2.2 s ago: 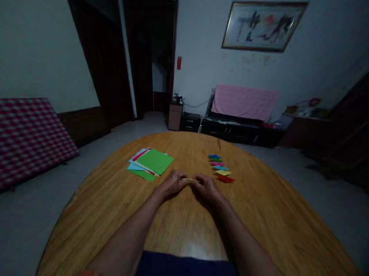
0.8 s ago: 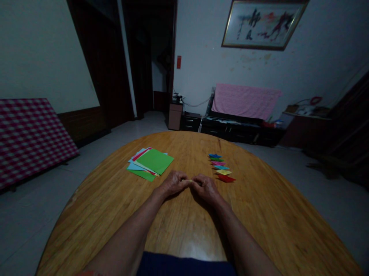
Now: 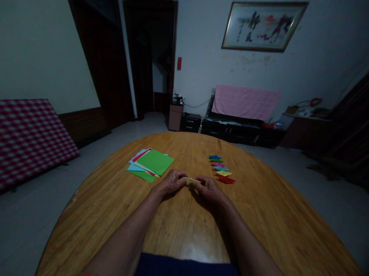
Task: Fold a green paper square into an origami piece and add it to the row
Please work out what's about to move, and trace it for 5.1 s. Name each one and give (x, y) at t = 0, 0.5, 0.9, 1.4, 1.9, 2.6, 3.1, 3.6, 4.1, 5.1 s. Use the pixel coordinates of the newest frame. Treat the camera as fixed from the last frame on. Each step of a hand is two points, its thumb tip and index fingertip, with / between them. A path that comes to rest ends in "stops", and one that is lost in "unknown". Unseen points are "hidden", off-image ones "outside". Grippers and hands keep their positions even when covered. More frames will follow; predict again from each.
yellow origami boat: (192, 181) (191, 177) (190, 176) (190, 177) (190, 181) (192, 172) (194, 174) (195, 173) (194, 173) (191, 175)
left hand: (188, 180)/(190, 184) (183, 177)/(188, 178) (183, 175)/(188, 177) (184, 177)/(189, 178) (185, 180)/(188, 182) (187, 177)/(188, 178) (191, 179)/(191, 180) (196, 179)/(194, 178) (195, 179)/(195, 178) (188, 176)/(190, 179)

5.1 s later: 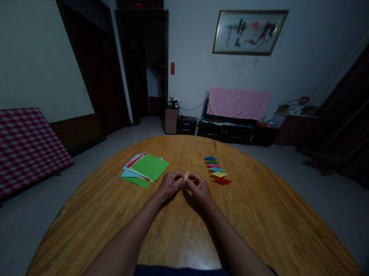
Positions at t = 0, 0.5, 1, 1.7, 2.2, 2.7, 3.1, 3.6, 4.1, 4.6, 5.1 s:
right hand: (185, 179)/(184, 177) (187, 179)/(186, 177) (185, 180)/(184, 180) (183, 185)/(182, 186) (182, 184)/(181, 186) (182, 184)/(182, 186) (183, 187)/(183, 187) (186, 184)/(183, 182) (187, 183)/(183, 181) (192, 183)/(187, 183) (193, 184)/(189, 180)

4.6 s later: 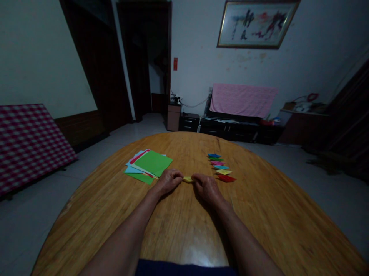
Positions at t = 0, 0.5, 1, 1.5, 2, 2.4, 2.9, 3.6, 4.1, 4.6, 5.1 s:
yellow origami boat: (187, 179) (188, 179) (189, 179) (196, 181) (197, 184) (198, 184) (198, 182) (196, 179) (193, 167) (196, 158) (199, 155)
left hand: (182, 178)/(185, 180) (180, 178)/(184, 177) (180, 178)/(181, 180) (186, 180)/(187, 182) (189, 181)/(189, 185) (189, 180)/(189, 184) (188, 179)/(188, 183) (188, 176)/(188, 180) (186, 166)/(187, 168) (189, 158)/(190, 159) (192, 155)/(192, 156)
right hand: (196, 180)/(190, 180) (197, 181)/(192, 177) (199, 182)/(194, 179) (206, 176)/(200, 174) (204, 185)/(201, 184) (207, 186)/(203, 186) (208, 186)/(204, 185) (205, 181)/(201, 180) (199, 169)/(196, 167) (198, 167)/(195, 166) (198, 164)/(196, 164)

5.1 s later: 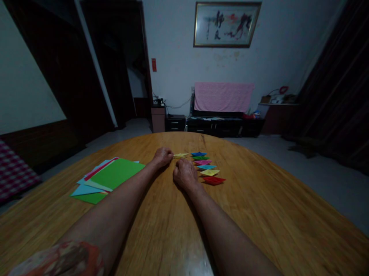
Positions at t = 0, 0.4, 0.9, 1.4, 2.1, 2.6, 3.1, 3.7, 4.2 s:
yellow origami boat: (180, 156) (183, 155) (183, 155) (182, 154) (192, 151) (195, 150) stops
green paper square: (115, 173) (115, 173) (115, 173) (115, 173) (115, 173) (115, 173) (115, 173) (115, 173) (106, 173)
left hand: (172, 156)/(173, 158) (174, 155)/(175, 156) (175, 155)/(175, 156) (173, 154)/(174, 155) (184, 152)/(183, 152) (186, 152)/(186, 152) (187, 152)/(187, 152) (184, 148)/(184, 148) (139, 167)/(135, 165)
right hand: (178, 167)/(177, 167) (179, 168)/(177, 167) (179, 168)/(177, 167) (179, 168)/(178, 167) (180, 170)/(178, 168) (185, 174)/(182, 168) (185, 171)/(182, 168) (185, 171)/(180, 169) (177, 173)/(175, 172)

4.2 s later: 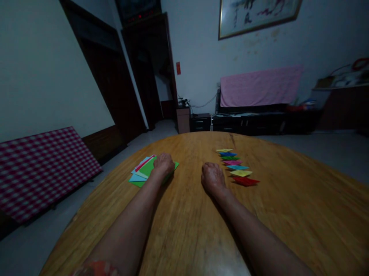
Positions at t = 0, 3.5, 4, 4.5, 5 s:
green paper square: (151, 167) (191, 179) (191, 182) stops
left hand: (173, 164)/(170, 163) (185, 180)/(180, 183) (186, 183)/(181, 185) stops
right hand: (207, 172)/(204, 171) (209, 178)/(208, 186) (207, 179)/(211, 188) (208, 184)/(207, 176) (207, 184)/(204, 178)

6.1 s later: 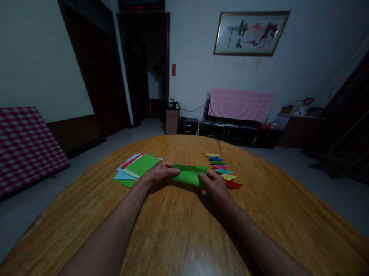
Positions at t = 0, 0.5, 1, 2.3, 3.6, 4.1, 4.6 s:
green paper square: (189, 175) (189, 175) (189, 177) (187, 183) stops
left hand: (179, 172)/(177, 173) (180, 174)/(177, 173) (179, 172)/(175, 173) (176, 177)/(173, 180) (176, 179)/(179, 178) (180, 184)/(182, 182) (182, 189)/(182, 180)
right hand: (200, 174)/(197, 173) (202, 172)/(200, 178) (203, 172)/(203, 180) (202, 178)/(200, 181) (200, 186)/(196, 188) (194, 184)/(194, 185) (191, 188)/(195, 185)

